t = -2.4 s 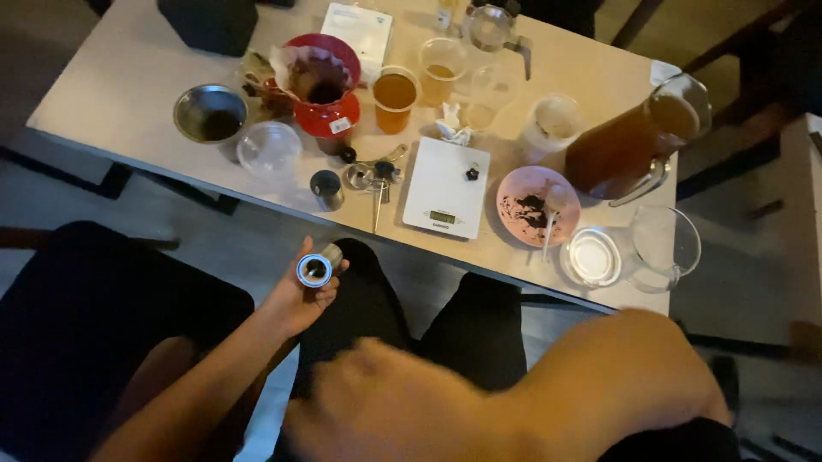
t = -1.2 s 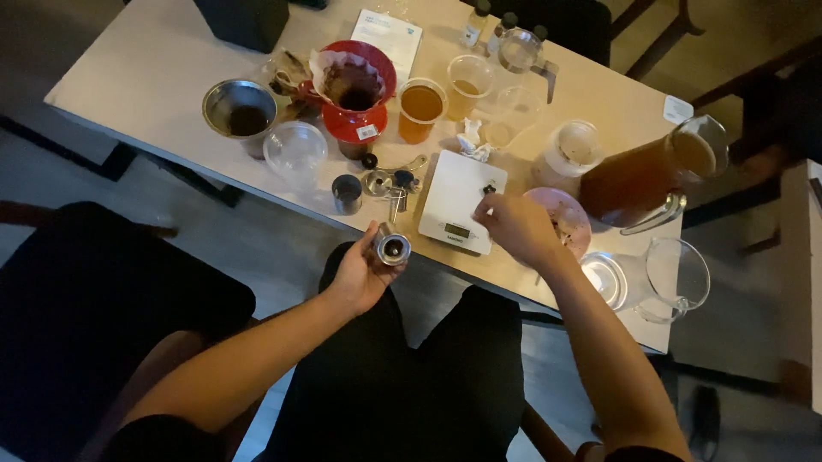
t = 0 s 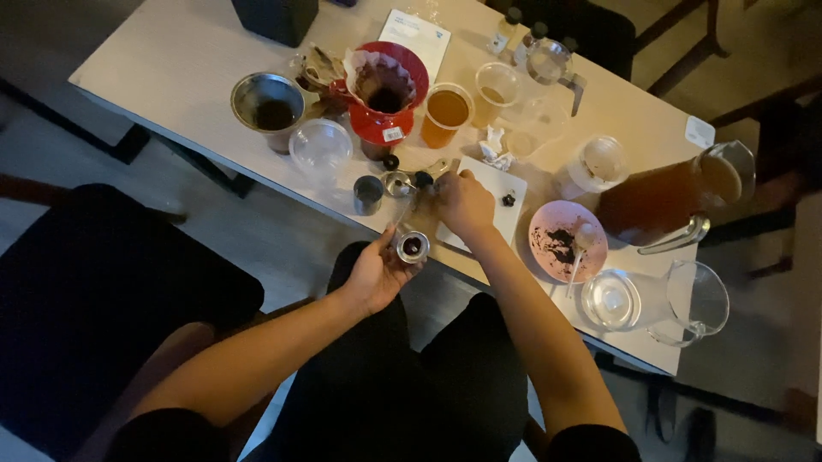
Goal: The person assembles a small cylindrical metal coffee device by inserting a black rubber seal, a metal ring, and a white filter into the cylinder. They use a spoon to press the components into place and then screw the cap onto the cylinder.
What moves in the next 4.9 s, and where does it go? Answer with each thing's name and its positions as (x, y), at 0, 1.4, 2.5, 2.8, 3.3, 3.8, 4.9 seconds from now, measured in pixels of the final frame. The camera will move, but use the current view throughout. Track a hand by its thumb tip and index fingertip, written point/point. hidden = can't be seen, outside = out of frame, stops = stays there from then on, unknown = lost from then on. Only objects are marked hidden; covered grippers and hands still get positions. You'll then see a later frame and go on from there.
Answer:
steel cylindrical grinder body: (410, 245) (493, 218) (528, 261) (525, 264) (516, 263) (514, 265) (523, 278)
white conical burr with black insert: hidden (598, 306) (608, 298) (598, 302) (586, 298) (580, 289) (575, 302)
left hand: (391, 225)/(404, 236) (464, 198)/(485, 193) (493, 255)/(497, 247) (489, 257)/(493, 252) (482, 261)/(482, 249) (482, 269)/(470, 246) (487, 286)/(476, 251)
right hand: (435, 197)/(441, 186) (593, 318)/(599, 289) (592, 313)/(626, 282) (583, 317)/(619, 284) (576, 315)/(601, 280) (576, 311)/(596, 280) (581, 328)/(589, 288)

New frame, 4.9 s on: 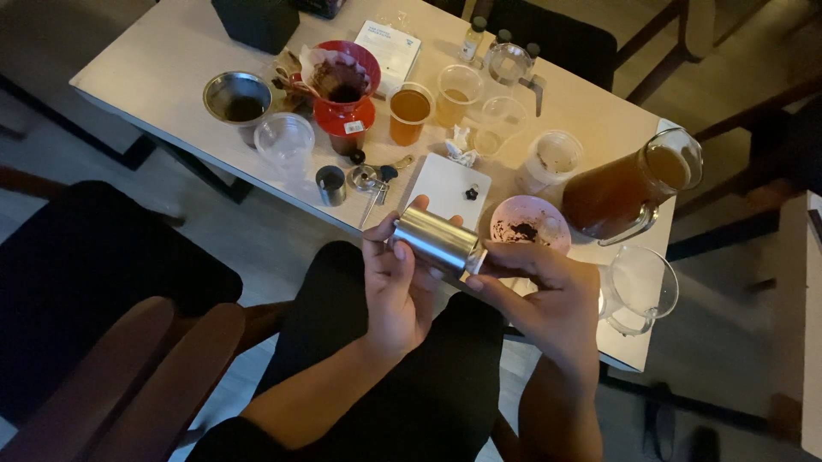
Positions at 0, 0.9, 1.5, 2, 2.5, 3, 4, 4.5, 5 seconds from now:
steel cylindrical grinder body: (435, 240) (434, 238) (441, 241) (424, 231) (420, 232) (435, 252) (421, 248) (405, 238) (353, 259)
white conical burr with black insert: (477, 258) (467, 259) (460, 258) (449, 246) hidden hidden (449, 258) (425, 245) (354, 260)
left hand: (398, 245)/(393, 215) (399, 235)/(404, 218) (410, 232)/(418, 228) (393, 221)/(395, 225) (401, 236)/(384, 222) (424, 274)/(398, 221) (450, 280)/(420, 224) (420, 259)/(406, 216) (350, 259)/(354, 245)
right hand: (483, 283)/(489, 244) (468, 272)/(478, 242) (459, 271)/(469, 249) (446, 258)/(452, 239) (455, 264)/(463, 248) (470, 272)/(479, 256) (450, 276)/(457, 261) (423, 267)/(428, 250) (367, 287)/(368, 238)

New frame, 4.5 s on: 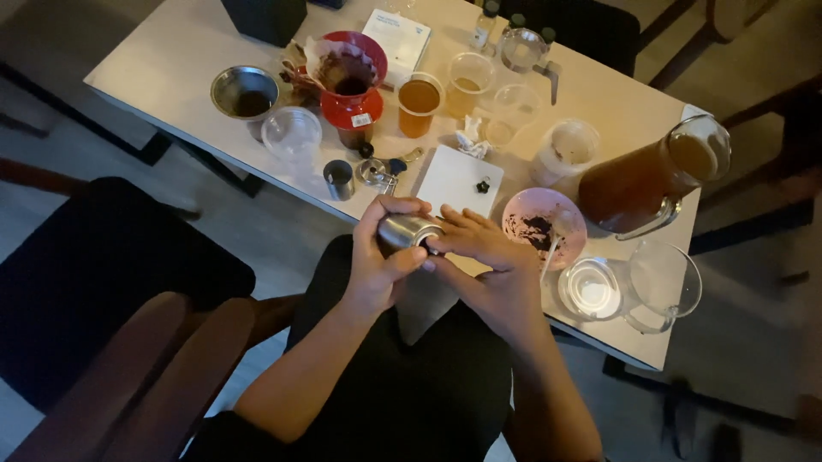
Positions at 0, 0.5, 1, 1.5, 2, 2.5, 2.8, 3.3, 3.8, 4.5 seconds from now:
steel cylindrical grinder body: (408, 234) (360, 253) (361, 253) (368, 228) (407, 224) (434, 225) (436, 221) (432, 217) (405, 225) (401, 229)
white conical burr with black insert: (429, 241) (361, 255) (362, 254) (371, 229) (419, 226) (462, 228) (474, 219) (496, 205) (469, 199) (455, 208)
left hand: (424, 255)/(411, 210) (357, 254)/(361, 240) (358, 256)/(359, 237) (366, 232)/(366, 208) (411, 231)/(408, 207) (442, 226)/(438, 205) (442, 218)/(438, 201) (425, 211)/(425, 197) (387, 226)/(408, 198) (390, 239)/(408, 200)
right hand: (428, 264)/(432, 247) (371, 284)/(371, 234) (495, 195)/(502, 179) (490, 168)/(493, 165) (411, 240)/(409, 205) (451, 239)/(462, 205) (465, 232)/(475, 203) (499, 208)/(506, 185) (460, 208)/(469, 194) (474, 194)/(479, 192)

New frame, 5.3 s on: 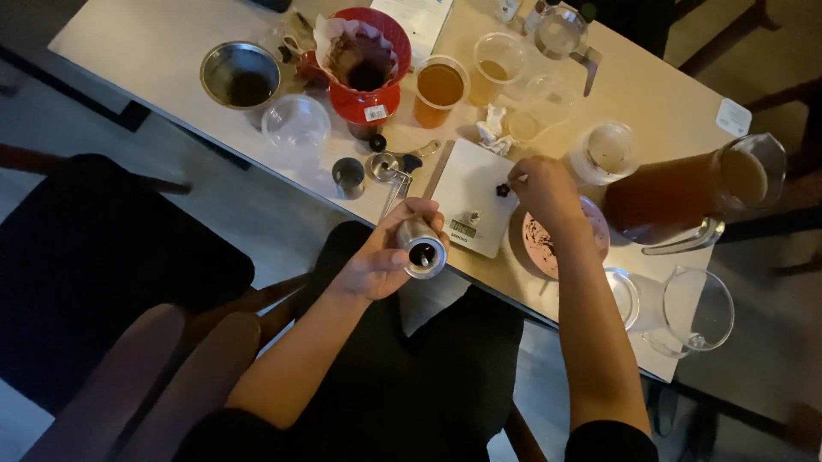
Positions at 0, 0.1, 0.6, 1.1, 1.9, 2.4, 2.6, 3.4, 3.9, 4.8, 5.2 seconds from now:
steel cylindrical grinder body: (421, 248) (424, 251) (465, 276) (478, 302) (466, 287) (464, 289) (467, 289) (474, 293) (474, 294) (466, 289) (464, 298)
tiny metal washer ring: (519, 178) (520, 179) (529, 333) (501, 337) (497, 328) (495, 333) (505, 329) (504, 322) (499, 315) (495, 313) (497, 321)
left hand: (403, 265)/(432, 208) (408, 270)/(435, 209) (455, 314)/(475, 225) (476, 338)/(488, 251) (467, 302)/(468, 241) (465, 300)/(469, 242) (464, 299)/(471, 245) (463, 279)/(487, 260) (466, 281)/(481, 260) (472, 289)/(469, 254) (479, 308)/(473, 258)
right hand: (514, 183)/(513, 178) (515, 182)/(515, 178) (533, 336)/(542, 327) (511, 341)/(511, 333) (498, 338)/(500, 316) (504, 337)/(498, 323) (504, 328)/(506, 318) (510, 321)/(514, 317) (505, 319)/(509, 303) (502, 325)/(509, 315) (502, 334)/(518, 300)

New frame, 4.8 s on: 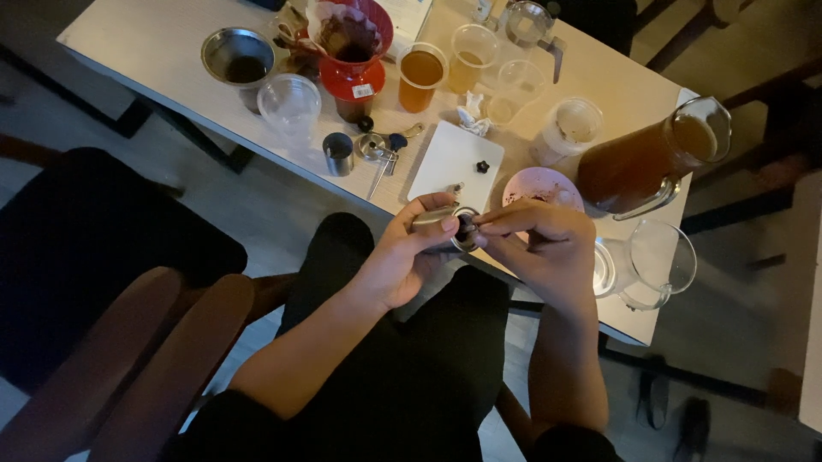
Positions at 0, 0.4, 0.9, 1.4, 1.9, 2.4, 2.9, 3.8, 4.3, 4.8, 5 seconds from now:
steel cylindrical grinder body: (448, 228) (446, 230) (447, 233) (445, 229) (446, 231) (450, 246) (438, 234) (404, 238) (416, 227) stops
white conical burr with black insert: (456, 189) (456, 189) (456, 189) (456, 189) (456, 189) (456, 189) (456, 189) (460, 193) (456, 221) (457, 222) (456, 227)
tiny metal washer ring: (471, 226) (473, 231) (477, 244) (478, 242) (478, 248) hidden hidden hidden hidden hidden hidden
left hand: (453, 223)/(450, 200) (459, 232)/(453, 198) (463, 245)/(455, 205) (465, 244)/(457, 200) (464, 249)/(457, 204) (442, 256)/(464, 204) (419, 228)/(451, 206) (389, 237)/(408, 202) (406, 227)/(412, 196) (418, 228)/(417, 196) (422, 230)/(419, 198)
right hand: (479, 239)/(484, 228) (479, 248)/(490, 211) (477, 257)/(481, 227) (478, 250)/(474, 231) (478, 254)/(472, 233) (492, 250)/(492, 241) (525, 205)/(521, 202) (458, 193)/(467, 182) (461, 230)/(457, 201) (451, 238)/(455, 206) (450, 242)/(448, 211)

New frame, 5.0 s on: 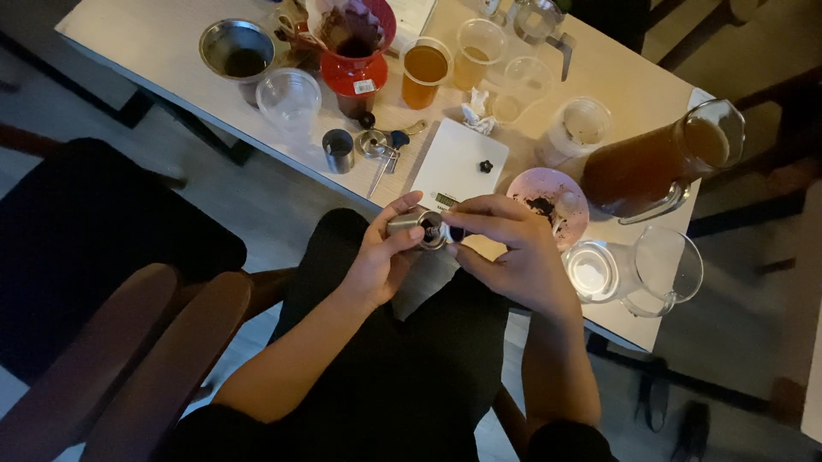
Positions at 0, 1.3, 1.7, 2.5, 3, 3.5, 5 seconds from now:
steel cylindrical grinder body: (419, 230) (411, 233) (413, 240) (408, 239) (405, 234) (394, 235) (398, 203)
white conical burr with black insert: (455, 232) (450, 245) (448, 250) (439, 246) (419, 246) (423, 248) (412, 205)
black star-shaped knob: (485, 166) (485, 166) (485, 166) (485, 166) (485, 166) (485, 166) (464, 178)
left hand: (421, 232)/(419, 197) (435, 257)/(412, 196) (442, 275)/(407, 193) (444, 280)/(405, 187) (424, 258)/(411, 185) (432, 264)/(395, 175) (416, 208)/(389, 159)
right hand: (448, 247)/(446, 216) (455, 258)/(448, 231) (455, 265)/(454, 240) (447, 258)/(447, 246) (433, 260)/(432, 244) (428, 267)/(425, 250) (477, 184)/(471, 161)

